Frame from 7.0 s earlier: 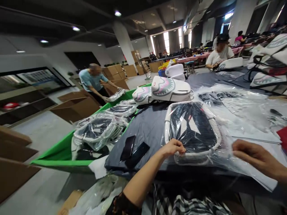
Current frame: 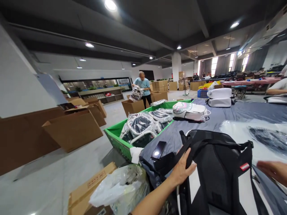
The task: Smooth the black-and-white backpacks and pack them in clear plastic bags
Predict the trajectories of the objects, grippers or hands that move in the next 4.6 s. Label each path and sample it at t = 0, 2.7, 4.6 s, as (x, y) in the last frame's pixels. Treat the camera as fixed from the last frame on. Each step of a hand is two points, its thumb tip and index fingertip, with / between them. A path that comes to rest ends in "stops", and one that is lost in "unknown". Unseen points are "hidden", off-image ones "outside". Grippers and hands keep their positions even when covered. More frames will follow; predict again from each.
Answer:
black-and-white backpack: (217, 176) (214, 162) (211, 159)
left hand: (195, 163)/(191, 148) (201, 132)/(199, 133) unknown
right hand: (250, 166)/(249, 168) (211, 181)/(214, 182) (213, 137)/(216, 133)

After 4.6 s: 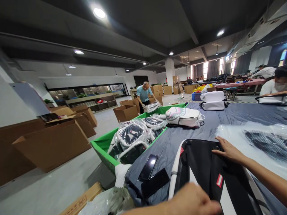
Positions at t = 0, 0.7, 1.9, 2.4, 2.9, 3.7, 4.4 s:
black-and-white backpack: (211, 176) (207, 202) (193, 163) (190, 159) (211, 186) (209, 181) (217, 199)
right hand: (211, 149)/(213, 143) (222, 176)/(218, 164) unknown

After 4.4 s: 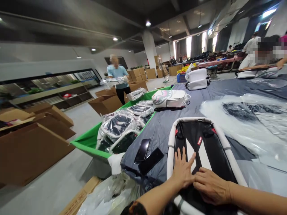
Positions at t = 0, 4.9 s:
left hand: (199, 176)/(196, 153) (186, 118)/(187, 126)

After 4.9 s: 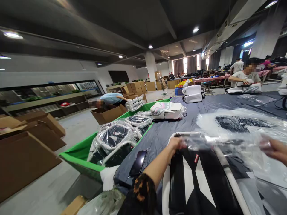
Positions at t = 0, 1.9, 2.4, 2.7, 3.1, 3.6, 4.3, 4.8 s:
black-and-white backpack: (197, 176) hidden hidden (186, 148) (187, 150) stops
clear plastic bag: (220, 146) hidden hidden (192, 165) (190, 168) (193, 171) stops
hang tags with white tissue paper: hidden hidden hidden outside (215, 195) outside outside outside

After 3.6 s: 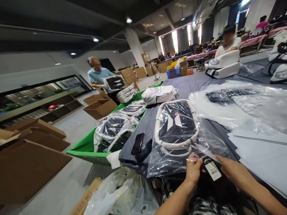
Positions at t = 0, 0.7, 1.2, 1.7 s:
hang tags with white tissue paper: (213, 168) (214, 173) (215, 175) (218, 191)
left hand: (203, 157)/(198, 160) (201, 161)/(195, 162) (204, 163)/(200, 165) (210, 174)/(209, 178)
right hand: (223, 163)/(214, 159) (220, 164)/(216, 170) (220, 172)/(222, 175) (233, 188)/(224, 178)

